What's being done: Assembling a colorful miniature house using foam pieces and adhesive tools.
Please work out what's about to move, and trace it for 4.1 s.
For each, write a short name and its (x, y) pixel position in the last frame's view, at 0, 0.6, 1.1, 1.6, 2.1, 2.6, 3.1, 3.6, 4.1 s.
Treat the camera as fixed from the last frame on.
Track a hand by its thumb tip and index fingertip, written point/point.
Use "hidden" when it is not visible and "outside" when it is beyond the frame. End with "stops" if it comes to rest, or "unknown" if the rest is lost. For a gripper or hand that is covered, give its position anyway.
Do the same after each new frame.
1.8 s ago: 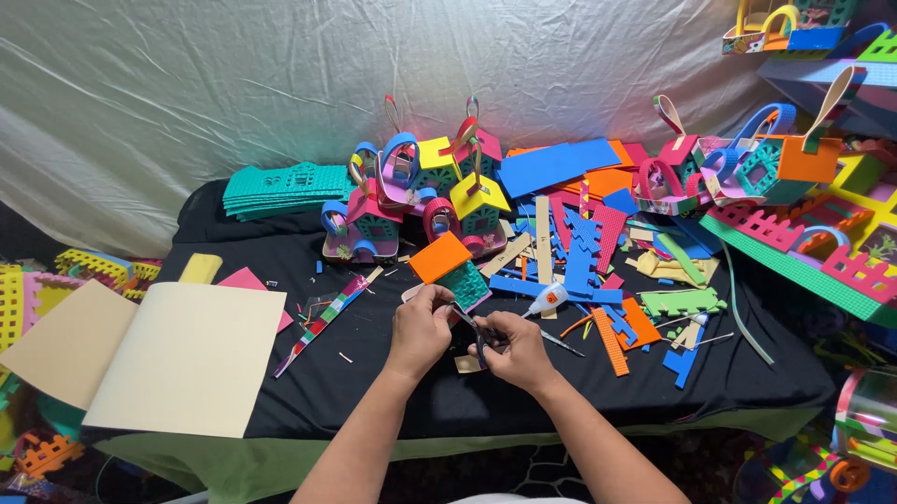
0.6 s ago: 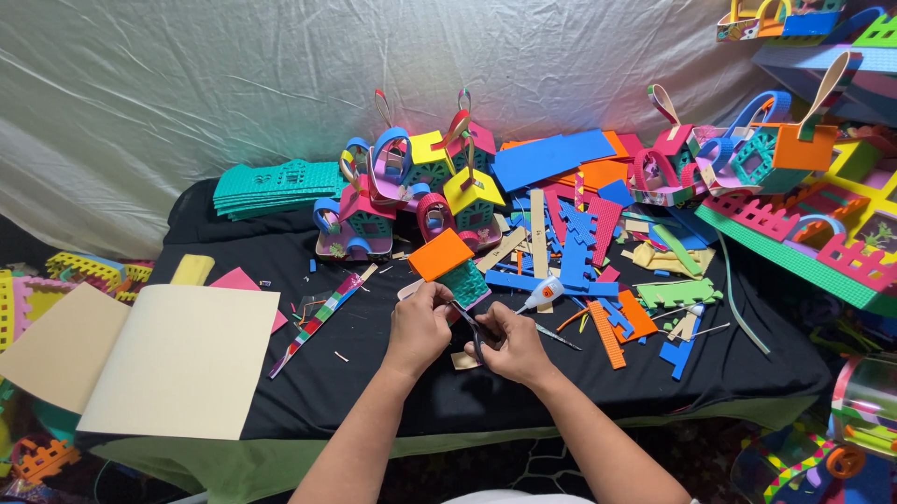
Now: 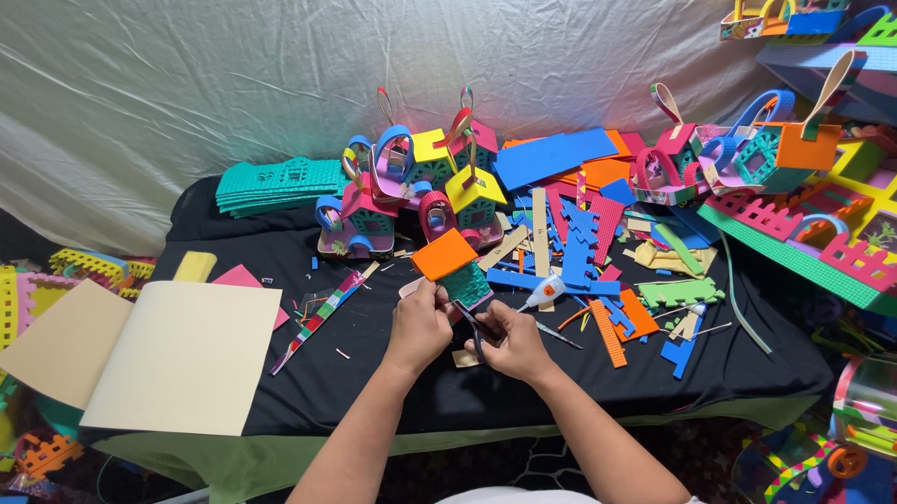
orange-roofed foam house on pink base: (451, 273) (457, 285) (457, 298) (457, 305) (451, 299) (458, 292) stops
dark-handled scissors: (475, 328) (532, 325) (549, 331) (571, 333) stops
left hand: (446, 307)/(444, 305) (469, 311)/(450, 306) (473, 334)/(455, 321) (415, 310)/(414, 299) (377, 284)/(388, 284) (413, 292)/(400, 288) (410, 293)/(401, 282) (416, 293)/(402, 286) (425, 303)/(402, 280)
right hand: (463, 343)/(485, 333) (515, 333)/(525, 312) (567, 344)/(559, 322) (477, 351)/(505, 260) (477, 302)/(474, 226) (501, 292)/(502, 284) (487, 289)/(494, 264) (475, 322)/(484, 306) (454, 331)/(445, 314)

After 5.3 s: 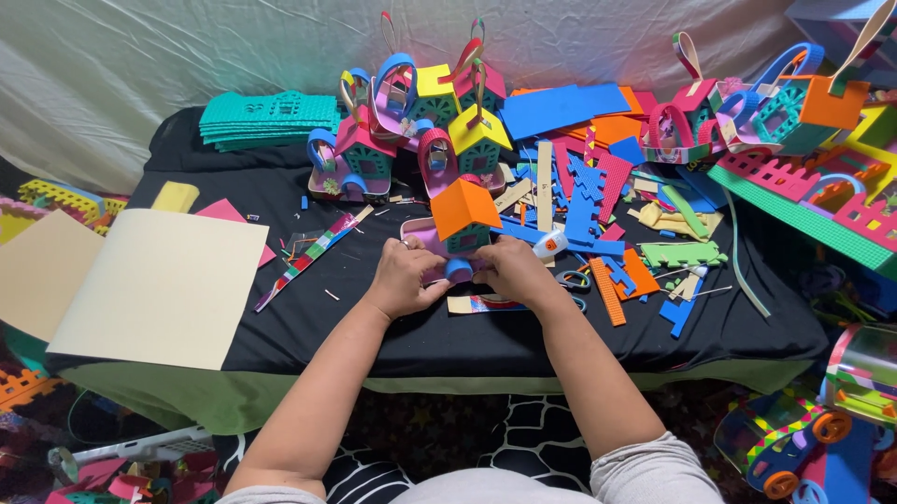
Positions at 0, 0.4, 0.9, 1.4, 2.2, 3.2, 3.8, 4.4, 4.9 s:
red textured foam sheet: (608, 176) (608, 176) (608, 176) (608, 176) (608, 176) (608, 176) (608, 176) (604, 168) (652, 144)
left hand: (450, 285)/(444, 267) (448, 287)/(440, 270) (445, 287)/(434, 274) (399, 230)/(401, 229) (395, 228)/(394, 225) (365, 223)/(368, 223) (359, 224)/(364, 224) (366, 230)/(367, 229) (372, 223)/(371, 226)
right hand: (473, 279)/(473, 265) (468, 281)/(471, 264) (471, 282)/(474, 264) (479, 282)/(478, 264) (476, 282)/(478, 268) (468, 281)/(478, 263) (497, 252)/(507, 248) (594, 190)/(618, 193) (662, 143)/(663, 151)

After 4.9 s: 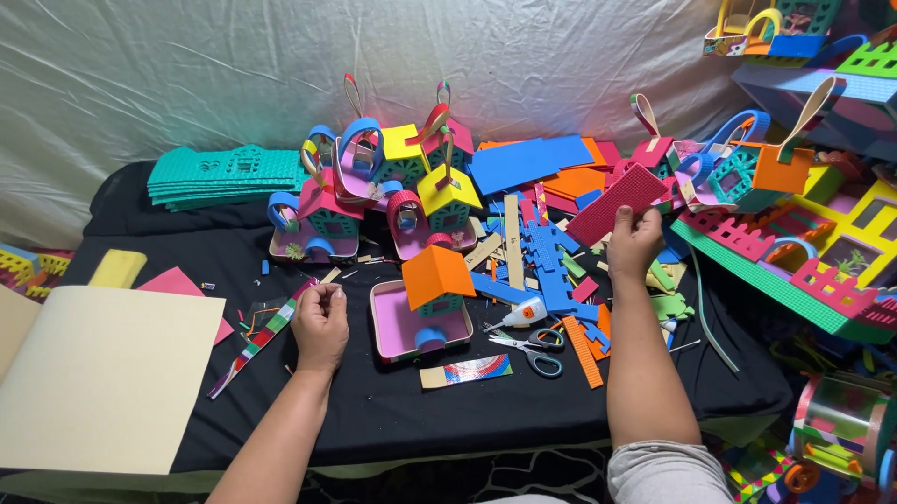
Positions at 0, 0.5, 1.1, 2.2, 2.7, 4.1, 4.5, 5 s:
red textured foam sheet: (615, 206) (592, 225) (577, 223) stops
wide blue notched foam piece: (548, 266) (548, 266) (548, 266) (538, 209) (521, 226) (526, 241) stops
long narrow blue foam strip: (524, 298) (524, 298) (524, 298) (524, 298) (524, 298) (512, 268) (474, 269) (437, 256)
left hand: (337, 291)/(336, 294) (336, 290)/(336, 291) (348, 289)/(343, 289) (388, 285)/(371, 278) (383, 231)/(379, 239) (396, 239)/(397, 241) (406, 287)/(419, 238) (423, 294)/(419, 247)
right hand: (624, 204)/(626, 210) (597, 214)/(601, 203) (531, 287)/(551, 251) (529, 232)/(564, 181) (524, 231)/(536, 216) (520, 262)/(512, 263) (474, 278)/(479, 259) (436, 242)/(426, 230)

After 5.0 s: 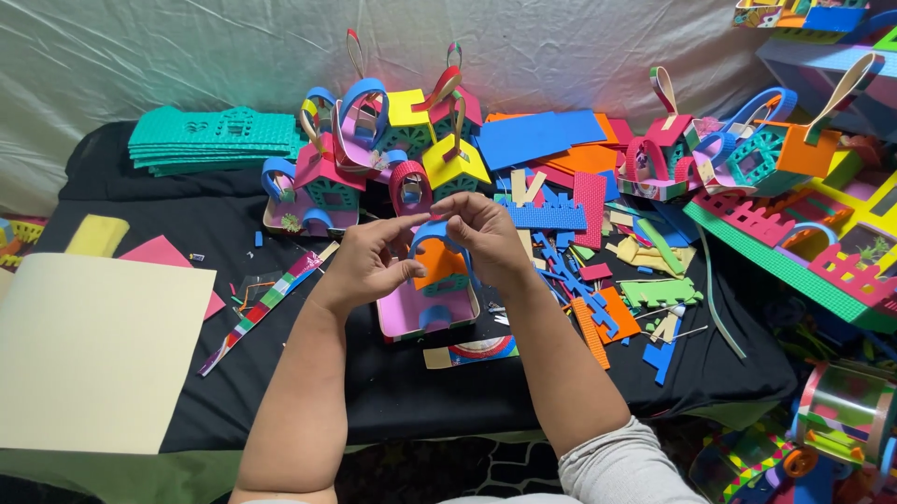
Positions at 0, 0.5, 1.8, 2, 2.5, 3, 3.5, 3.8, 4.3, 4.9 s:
orange-roofed foam house on pink base: (430, 293) (430, 293) (430, 293) (430, 293) (420, 289) (430, 272) (432, 268) (424, 271) stops
long narrow blue foam strip: (444, 231) (405, 240) (389, 260) (388, 259) (389, 258) (387, 261) (392, 258) (393, 255) stops
left hand: (430, 271)/(427, 221) (399, 292)/(398, 266) (397, 303)/(390, 279) (388, 303)/(387, 272) (404, 309)/(402, 249) (401, 308)/(391, 266) (400, 265)/(401, 229) (410, 255)/(411, 241) (388, 272)/(382, 242) (389, 275)/(387, 240)
right hand: (445, 215)/(433, 203) (421, 263)/(414, 224) (399, 280)/(406, 253) (399, 277)/(405, 250) (401, 276)/(403, 249) (449, 272)/(433, 204) (441, 273)/(443, 189) (406, 271)/(403, 231) (389, 261)/(382, 230) (390, 265)/(385, 217)

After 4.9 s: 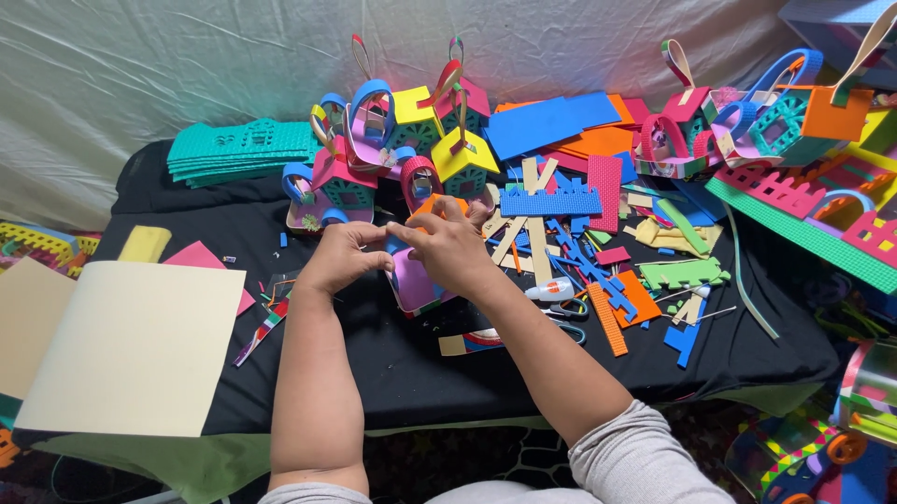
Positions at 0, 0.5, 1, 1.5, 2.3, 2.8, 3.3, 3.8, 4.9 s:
orange-roofed foam house on pink base: (428, 260) (431, 259) (430, 257) (436, 257) (456, 257) (457, 262) (454, 259) (451, 261) (432, 255)
long narrow blue foam strip: (397, 244) (397, 243) (397, 242) (394, 247) (428, 253) (431, 263) (420, 248) (356, 261) (369, 306)
left hand: (402, 268)/(398, 234) (397, 280)/(397, 252) (401, 277)/(403, 260) (379, 293)/(384, 255) (431, 297)/(428, 287) (441, 300)/(427, 287) (424, 287)/(421, 279) (343, 265)/(327, 284) (419, 278)/(413, 257)
right hand: (401, 258)/(392, 211) (430, 245)/(429, 204) (426, 249)/(424, 231) (438, 255)/(440, 193) (478, 216)/(470, 205) (445, 268)/(429, 236) (462, 257)/(447, 203) (467, 224)/(458, 205) (553, 276)/(550, 264)

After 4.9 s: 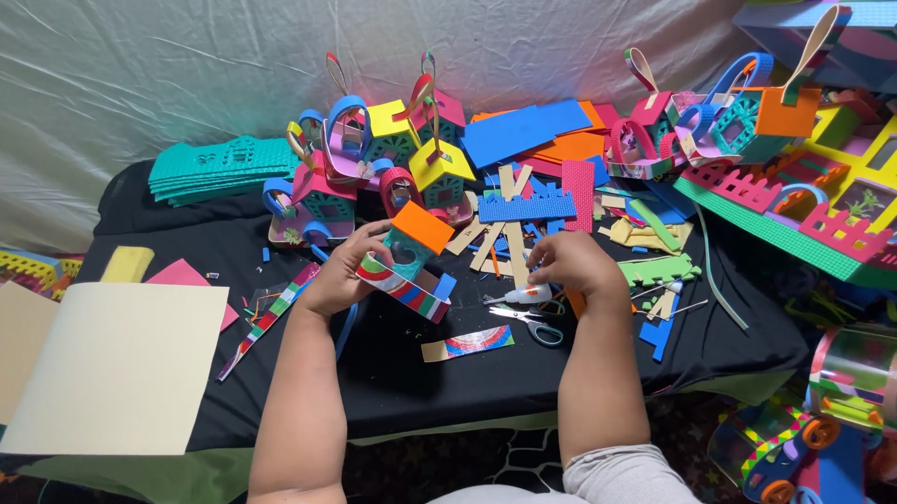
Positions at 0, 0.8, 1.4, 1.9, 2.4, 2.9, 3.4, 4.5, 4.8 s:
dark-handled scissors: (528, 318) (507, 330) (459, 284) (448, 246) (452, 246) (459, 244) (466, 241) stops
right hand: (531, 278)/(528, 267) (553, 340)/(537, 311) (501, 289)/(490, 260) (470, 265)/(465, 252) (470, 264)/(466, 252) (469, 259)/(464, 250) (468, 259)/(465, 253) (471, 246)/(468, 252) (472, 247)/(466, 252)

